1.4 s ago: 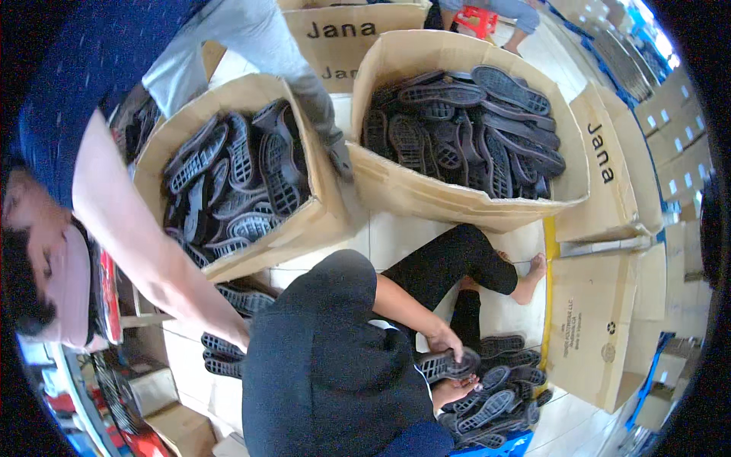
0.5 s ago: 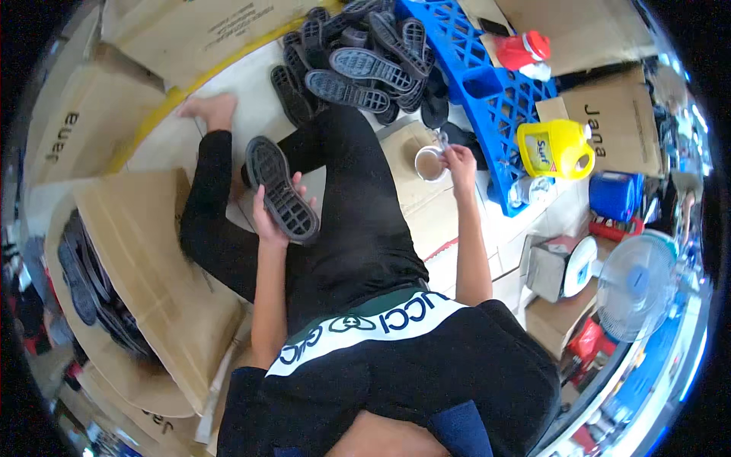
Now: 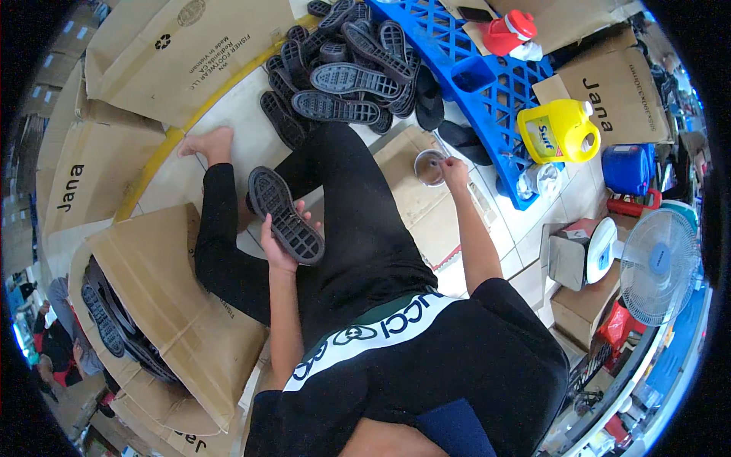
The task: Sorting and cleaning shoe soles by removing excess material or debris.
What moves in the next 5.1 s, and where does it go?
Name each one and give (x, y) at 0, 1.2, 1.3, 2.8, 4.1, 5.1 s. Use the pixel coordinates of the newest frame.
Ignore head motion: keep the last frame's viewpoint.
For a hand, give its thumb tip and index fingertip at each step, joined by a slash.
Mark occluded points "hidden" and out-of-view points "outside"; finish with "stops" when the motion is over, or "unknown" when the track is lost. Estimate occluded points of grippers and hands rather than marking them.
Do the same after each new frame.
small metal clip with swab: (437, 163) (458, 172) (459, 172) (408, 186) (448, 156) (442, 175)
right hand: (441, 161)/(444, 162) (466, 173)/(469, 176) (467, 174)/(468, 177) (412, 189)/(404, 186) (453, 152)/(450, 155) (448, 171)/(445, 173)

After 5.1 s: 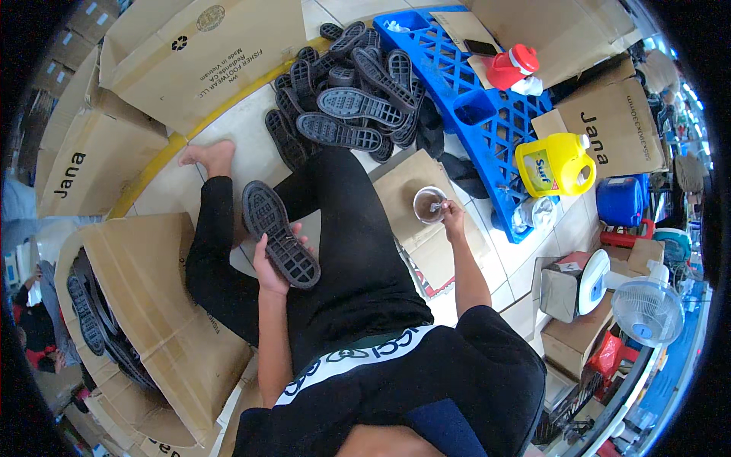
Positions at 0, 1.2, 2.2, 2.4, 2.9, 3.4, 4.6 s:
black rubber shoe sole: (280, 234) (277, 230) (272, 232) (272, 233) (255, 237) (261, 236) (261, 233)
small metal clip with swab: (436, 207) (411, 160) (249, 186) (247, 193) (280, 263) (250, 206) (262, 217)
left hand: (263, 235)/(287, 222) (249, 234)/(286, 215) (247, 246)/(283, 218) (246, 247)/(282, 218) (228, 250)/(261, 220) (230, 247)/(265, 216) (236, 243)/(266, 216)
right hand: (442, 203)/(439, 205) (424, 165)/(415, 166) (267, 175)/(263, 185) (261, 183)/(259, 190) (288, 255)/(286, 250) (273, 208)/(265, 202) (275, 218)/(271, 214)

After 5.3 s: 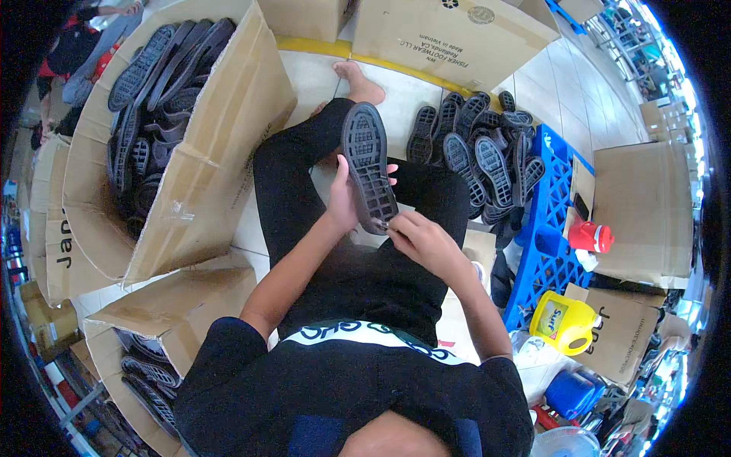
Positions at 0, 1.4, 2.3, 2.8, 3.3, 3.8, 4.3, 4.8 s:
black rubber shoe sole: (369, 167) (365, 168) (460, 115) (470, 117) (480, 118) stops
black rubber shoe sole: hidden hidden hidden hidden hidden (103, 67) (330, 239) (356, 234)
small metal clip with swab: (383, 225) (390, 239) (468, 210) (472, 210) (466, 205) (466, 210) (479, 226) (467, 278)
left hand: (340, 154)/(384, 155) (339, 152)/(382, 156) (457, 111)/(451, 116) (349, 92)/(350, 72) (168, 98)/(152, 91) (87, 34)/(87, 24) (322, 147)/(339, 157) (353, 194)/(385, 217)
right hand: (396, 238)/(398, 228) (408, 256)/(407, 247) (471, 223)/(468, 219) (474, 226)/(472, 219) (474, 221)/(470, 214) (472, 224)/(468, 217) (482, 241)/(478, 238) (469, 280)/(470, 282)

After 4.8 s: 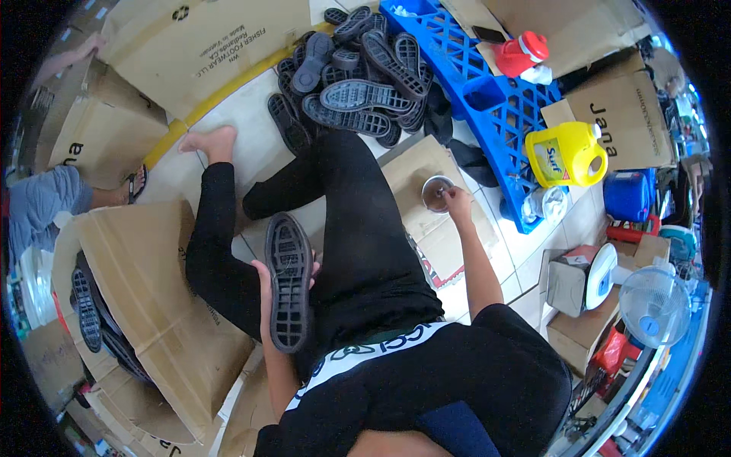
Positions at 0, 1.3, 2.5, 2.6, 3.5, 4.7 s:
black rubber shoe sole: (288, 281) (281, 232) (275, 217) (275, 215) (275, 217) (263, 220)
small metal clip with swab: (442, 192) (461, 204) (269, 179) (243, 177) (241, 201) (214, 188)
left hand: (254, 258)/(299, 242) (254, 227)/(288, 214) (261, 227)/(297, 208) (262, 228)/(294, 205) (258, 228)/(288, 206) (244, 232)/(280, 207)
right hand: (445, 192)/(448, 192) (470, 204)/(469, 207) (290, 169)/(286, 177) (262, 167)/(260, 177) (253, 191)/(258, 188) (240, 187)/(229, 182)

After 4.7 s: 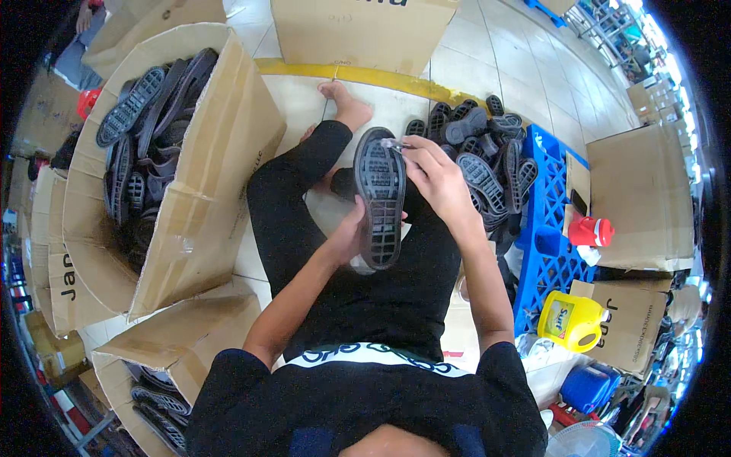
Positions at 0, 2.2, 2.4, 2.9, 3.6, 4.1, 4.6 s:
black rubber shoe sole: (379, 198) (362, 186) (364, 188) (362, 191) (397, 176) (476, 150) (476, 150)
small metal clip with swab: (393, 145) (374, 243) (383, 243) (384, 254) (460, 227) (469, 231) (461, 229)
left hand: (359, 193)/(397, 201) (343, 186)/(380, 188) (345, 187)/(382, 189) (342, 186)/(380, 191) (387, 161)/(412, 174) (415, 148)/(412, 150) (399, 143)/(398, 142)
right hand: (410, 164)/(410, 154) (390, 264)/(386, 251) (399, 258)/(397, 246) (404, 272)/(400, 263) (462, 243)/(461, 239) stops

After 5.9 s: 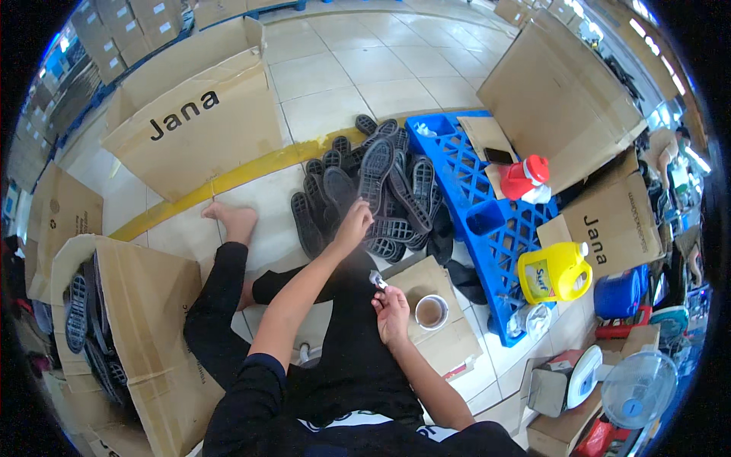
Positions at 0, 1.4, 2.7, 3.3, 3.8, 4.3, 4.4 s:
black rubber shoe sole: hidden hidden (319, 301) (286, 320) (296, 316) (248, 312) (238, 304)
small metal clip with swab: (377, 281) (438, 305) (448, 311) hidden hidden (417, 249) (356, 238)
left hand: (372, 219)/(369, 214) (125, 373)/(121, 361) (314, 318)/(328, 307) (286, 328)/(295, 316) (295, 325)/(303, 315) (227, 314)/(263, 307) (215, 309)/(255, 299)
right hand: (393, 289)/(389, 288) (440, 304)/(442, 305) (457, 314)/(456, 317) (457, 299)/(457, 301) (448, 282)/(450, 281) (421, 265)/(416, 262) (374, 255)/(365, 254)

